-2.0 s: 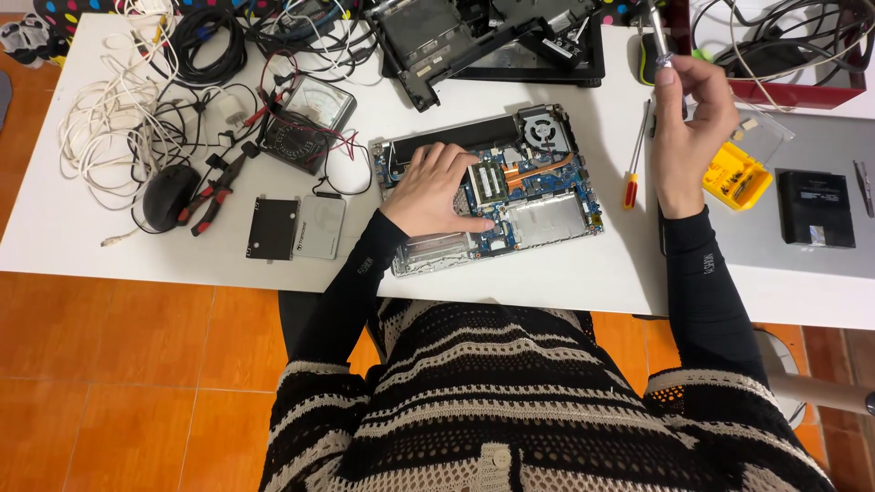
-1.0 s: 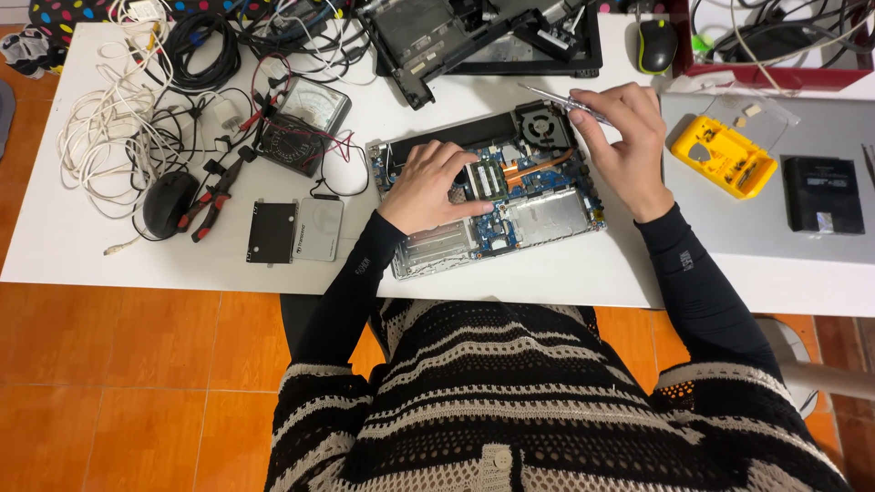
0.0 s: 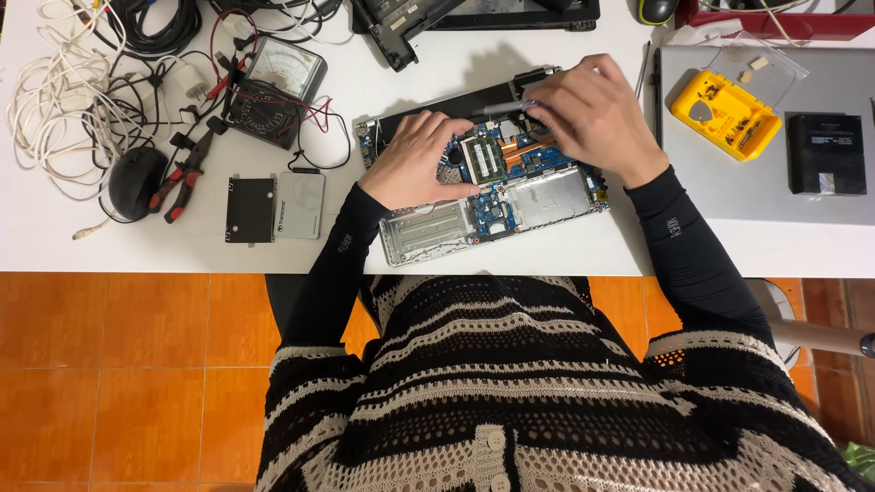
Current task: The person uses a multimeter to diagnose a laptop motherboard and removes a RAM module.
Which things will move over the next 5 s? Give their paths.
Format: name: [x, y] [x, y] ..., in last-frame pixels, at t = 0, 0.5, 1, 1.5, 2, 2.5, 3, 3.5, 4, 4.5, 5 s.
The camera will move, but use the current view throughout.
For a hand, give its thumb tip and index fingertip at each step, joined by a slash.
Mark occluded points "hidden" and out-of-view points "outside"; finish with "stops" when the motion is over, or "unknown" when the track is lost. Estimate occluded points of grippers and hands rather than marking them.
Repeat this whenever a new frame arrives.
clear-handled screwdriver: [509, 108] [511, 123] [508, 122] [507, 122] [508, 121] [508, 120] [507, 121] [510, 120] [541, 166] [537, 167] [555, 157]
right hand: [532, 112]/[539, 103] [528, 127]/[525, 112] [529, 125]/[527, 111] [531, 125]/[522, 112] [529, 122]/[520, 113] [541, 124]/[519, 111] [548, 125]/[513, 107] [541, 123]/[522, 109] [547, 179]/[530, 163] [545, 182]/[528, 164] [560, 174]/[546, 155]

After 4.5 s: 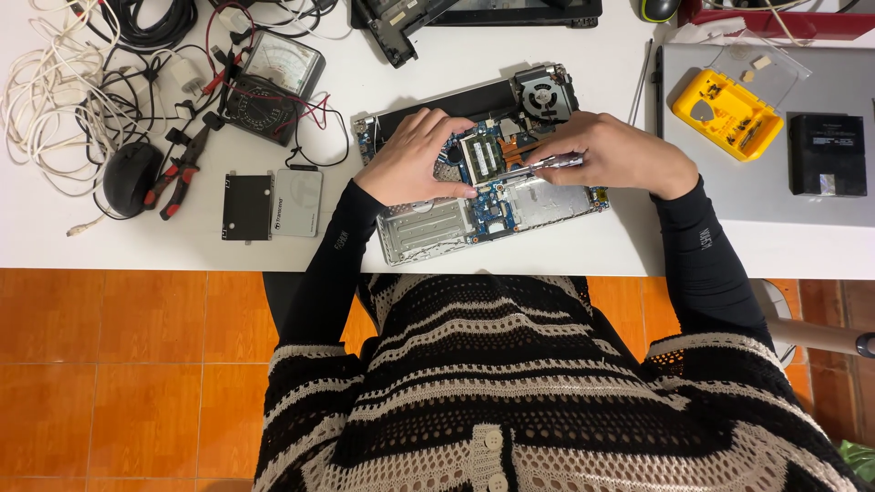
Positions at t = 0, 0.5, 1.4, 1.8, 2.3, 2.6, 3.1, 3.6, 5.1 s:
clear-handled screwdriver: [539, 165] [556, 156] [572, 123] [571, 118] [568, 118] [565, 119] [612, 84] [582, 69] [575, 98]
green RAM module: [483, 157] [483, 157] [480, 160] [482, 158] [480, 157] [480, 157] [469, 115] [427, 86] [484, 141]
left hand: [474, 200]/[468, 127] [474, 199]/[467, 124] [485, 194]/[468, 138] [484, 190]/[470, 135] [486, 190]/[473, 132] [489, 187]/[477, 128] [474, 147]/[465, 90] [400, 91]/[447, 81] [451, 140]/[460, 148]
right hand: [546, 180]/[530, 162] [562, 172]/[548, 153] [564, 131]/[559, 113] [563, 130]/[558, 111] [562, 128]/[558, 109] [561, 128]/[557, 110] [591, 78]/[595, 68] [586, 76]/[590, 74] [519, 143]/[509, 160]

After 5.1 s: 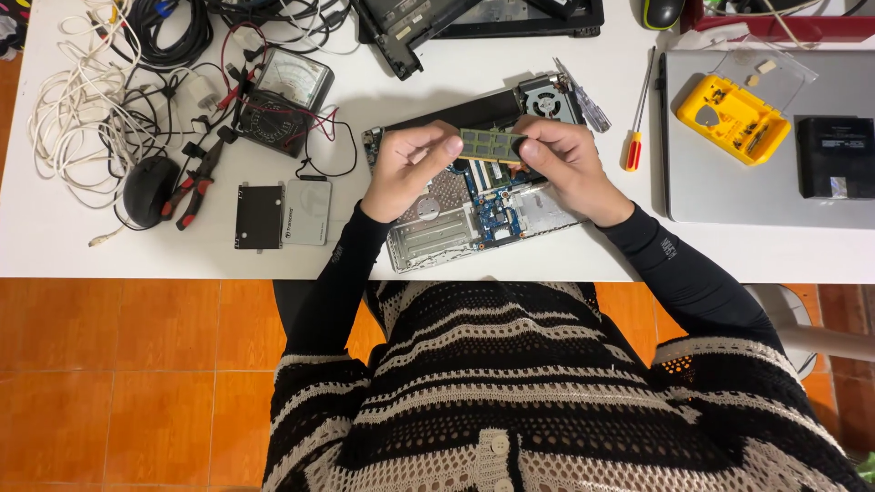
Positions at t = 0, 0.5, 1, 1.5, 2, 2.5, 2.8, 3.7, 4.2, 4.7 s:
green RAM module: [489, 145] [513, 175] [514, 171] [507, 168] [494, 150] [487, 149] [481, 149] [479, 154] [479, 157] [483, 165]
left hand: [457, 144]/[466, 152] [472, 182]/[480, 186] [473, 170]/[487, 175] [466, 169]/[481, 172] [478, 174]/[474, 129] [470, 163]/[458, 110] [461, 156]/[447, 104] [485, 180]/[464, 118] [490, 185]/[472, 123] [488, 192]/[483, 134]
right hand: [524, 146]/[515, 163] [558, 180]/[537, 184] [559, 182]/[534, 182] [547, 175]/[532, 172] [518, 163]/[526, 157] [516, 167]/[516, 157] [505, 174]/[510, 164] [500, 169]/[503, 164] stops

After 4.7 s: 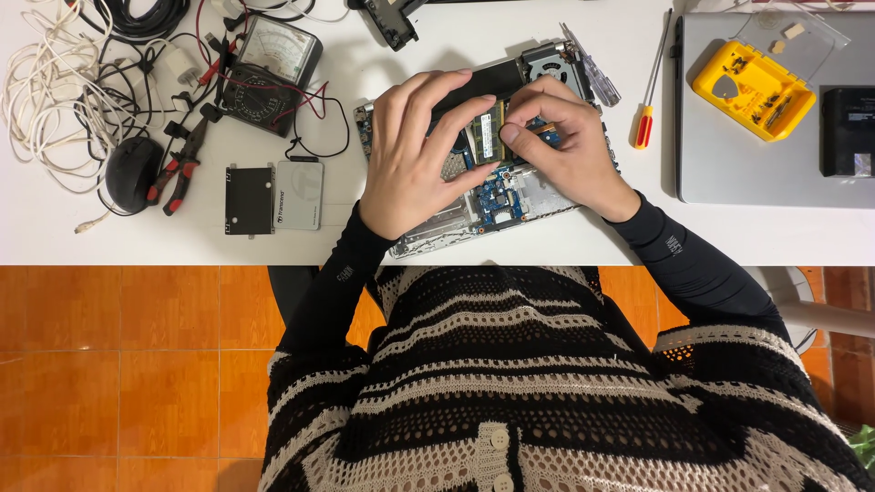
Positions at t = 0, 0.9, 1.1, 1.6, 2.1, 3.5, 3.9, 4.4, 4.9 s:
green RAM module: [485, 135] [490, 151] [486, 122] [485, 88] [436, 85] [441, 80] [442, 79] [440, 79] [436, 77]
left hand: [491, 166]/[485, 100] [487, 189]/[488, 110] [471, 166]/[468, 92] [456, 114]/[461, 76] [427, 95]/[429, 71] [429, 91]/[430, 77] [430, 72]/[434, 61] [426, 73]/[431, 68] [429, 82]/[429, 70]
right hand: [506, 135]/[511, 130] [510, 125]/[509, 123] [520, 109]/[518, 111] [527, 93]/[518, 88] [532, 90]/[522, 77] [530, 86]/[518, 80] [535, 83]/[525, 75] [530, 82]/[518, 76] [497, 131]/[483, 119]

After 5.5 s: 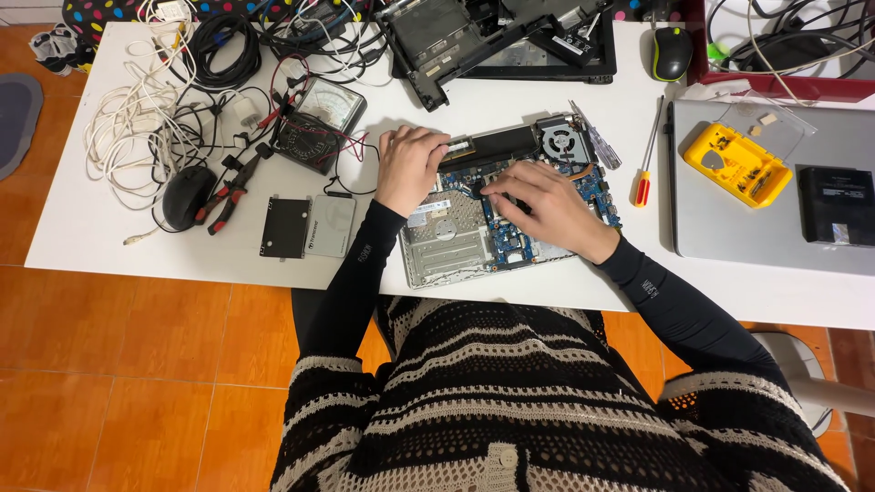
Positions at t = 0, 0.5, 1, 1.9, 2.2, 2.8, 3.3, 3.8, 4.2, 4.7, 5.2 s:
red multimeter probe: [268, 119] [268, 119] [268, 119] [268, 119] [268, 119] [268, 119] [268, 119] [268, 119] [268, 119] [272, 112] [271, 91]
left hand: [444, 147]/[446, 139] [447, 146]/[447, 141] [449, 147]/[448, 141] [449, 148]/[446, 137] [450, 146]/[446, 135] [448, 151]/[445, 140] [446, 143]/[445, 132] [240, 88]/[236, 70] [243, 113]/[239, 102] [281, 116]/[268, 113] [263, 106]/[258, 105]
right hand: [495, 201]/[488, 194] [494, 201]/[488, 194] [493, 202]/[487, 194] [492, 204]/[486, 194] [492, 206]/[484, 193] [511, 181]/[505, 169] [511, 179]/[504, 167] [506, 181]/[500, 170] [506, 183]/[499, 171] [506, 192]/[500, 179] [510, 194]/[504, 179]

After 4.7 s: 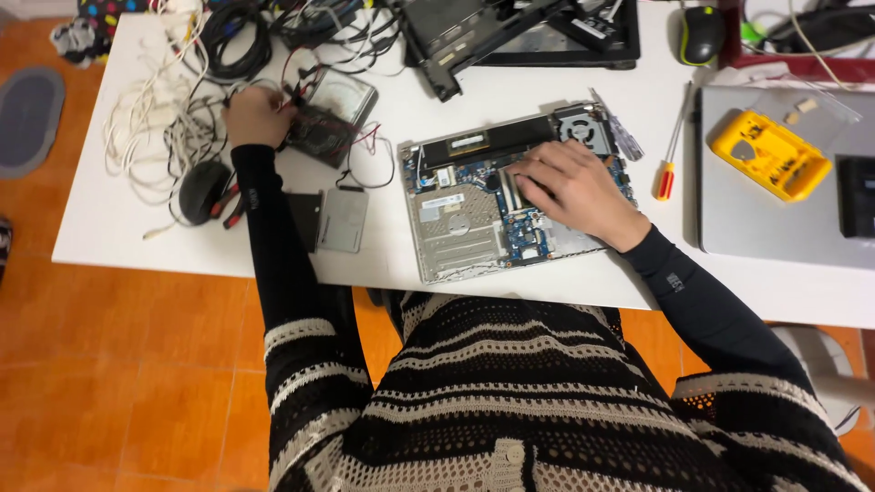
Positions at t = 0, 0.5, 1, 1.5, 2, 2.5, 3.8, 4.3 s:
red multimeter probe: [284, 104] [282, 83] [306, 35] [526, 165] [522, 145] [529, 130] [548, 89] [506, 134]
black multimeter probe: hidden [274, 88] [293, 48] [411, 101] [511, 147] [504, 133] [423, 122] [429, 135]
left hand: [293, 108]/[281, 104] [276, 98]/[270, 96] [300, 65]/[293, 49] [482, 166]/[511, 149] [502, 150]/[501, 116] [495, 140]/[476, 100] [422, 125]/[411, 113] [437, 135]/[425, 129]
right hand: [520, 183]/[514, 170] [524, 185]/[517, 170] [526, 176]/[518, 165] [542, 160]/[520, 151] [534, 167]/[519, 145] [543, 155]/[532, 134] [548, 102]/[542, 84] [517, 128]/[505, 130]

